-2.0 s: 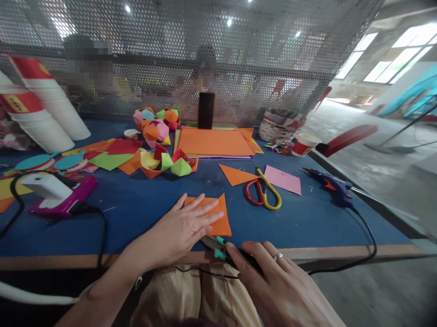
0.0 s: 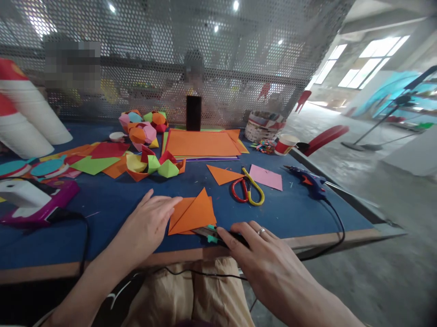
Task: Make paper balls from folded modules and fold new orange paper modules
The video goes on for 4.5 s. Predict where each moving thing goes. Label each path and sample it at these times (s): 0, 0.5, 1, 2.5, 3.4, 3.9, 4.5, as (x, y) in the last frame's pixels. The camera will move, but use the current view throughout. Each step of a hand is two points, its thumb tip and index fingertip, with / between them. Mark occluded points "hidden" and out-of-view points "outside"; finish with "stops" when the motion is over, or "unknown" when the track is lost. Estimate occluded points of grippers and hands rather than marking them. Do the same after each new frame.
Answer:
green and black utility knife: (232, 239) (236, 252) (238, 252) (231, 245) (292, 213) (295, 199) (300, 204)
creased orange folding paper: (197, 216) (199, 218) (199, 216) (187, 213) (185, 213) (185, 211) (181, 213)
flat orange paper offcut: (182, 207) (185, 205) (185, 203) hidden hidden (164, 215) (160, 217)
left hand: (169, 209)/(182, 200) (183, 207)/(183, 200) (182, 202)/(178, 205) (182, 221)/(194, 207) (180, 213)/(187, 196) (170, 216)/(162, 195) (170, 216)/(156, 195)
right hand: (249, 252)/(219, 230) (249, 270)/(222, 244) (252, 269)/(224, 241) (251, 260)/(216, 239) (305, 226)/(289, 205) (294, 201)/(289, 191) (180, 218)/(187, 193)

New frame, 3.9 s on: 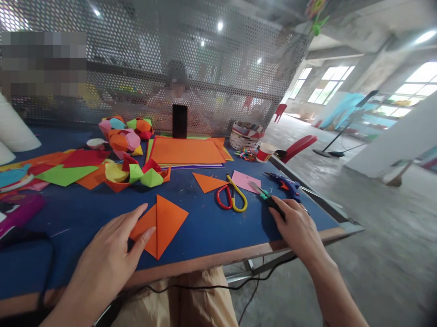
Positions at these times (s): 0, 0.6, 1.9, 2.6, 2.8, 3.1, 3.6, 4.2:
creased orange folding paper: (169, 223) (165, 225) (186, 212) (185, 227) (178, 233) (183, 229) stops
flat orange paper offcut: (145, 229) (142, 231) (52, 157) (83, 179) stops
left hand: (151, 229)/(145, 207) (152, 229)/(137, 207) (33, 167)/(34, 178) (180, 226)/(182, 225) (169, 221)/(170, 208) (189, 236)/(187, 237) (189, 247)/(178, 259) (184, 242)/(178, 251)
right hand: (273, 206)/(269, 197) (163, 231)/(172, 203) (188, 213)/(195, 222) (187, 228)/(193, 235) (197, 217)/(197, 205) (184, 229)/(193, 222) (182, 237)/(191, 235) (186, 244)/(195, 242)

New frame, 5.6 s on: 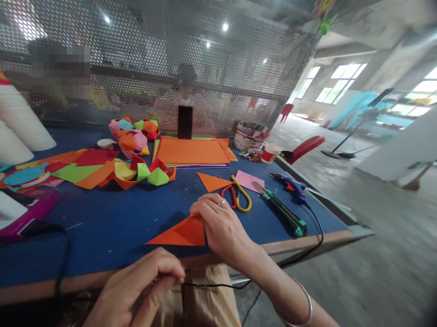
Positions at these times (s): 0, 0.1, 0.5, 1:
right hand: (203, 214)/(187, 219) (201, 216)/(187, 218) (192, 211)/(181, 205) (200, 247)/(189, 250)

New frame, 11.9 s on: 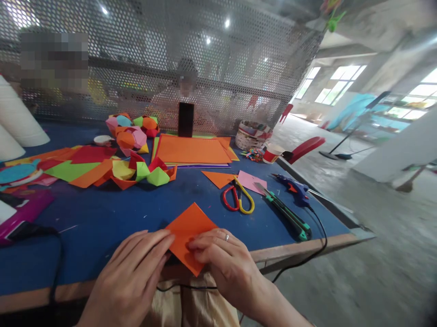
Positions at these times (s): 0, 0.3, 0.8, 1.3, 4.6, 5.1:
left hand: (160, 254)/(174, 241) (162, 259)/(173, 260) (165, 262)/(181, 252) (163, 255)/(167, 252) (169, 274)/(186, 256) (157, 272)/(180, 262)
right hand: (205, 251)/(195, 267) (210, 253)/(201, 270) (206, 258)/(198, 256) (208, 247)/(205, 254) (195, 247)/(189, 242) (205, 243)/(208, 218)

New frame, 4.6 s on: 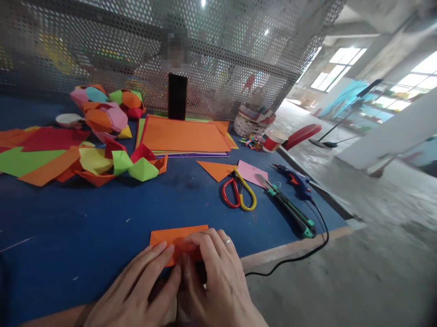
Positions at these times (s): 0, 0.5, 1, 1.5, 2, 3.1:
left hand: (159, 293)/(180, 265) (144, 290)/(173, 274) (144, 289)/(175, 268) (124, 300)/(154, 275) (154, 302)/(178, 271) (163, 321)/(176, 285)
right hand: (191, 256)/(183, 250) (202, 249)/(205, 220) (221, 254)/(197, 236) (218, 264)/(191, 264) (215, 267)/(191, 266) (212, 269)/(189, 265)

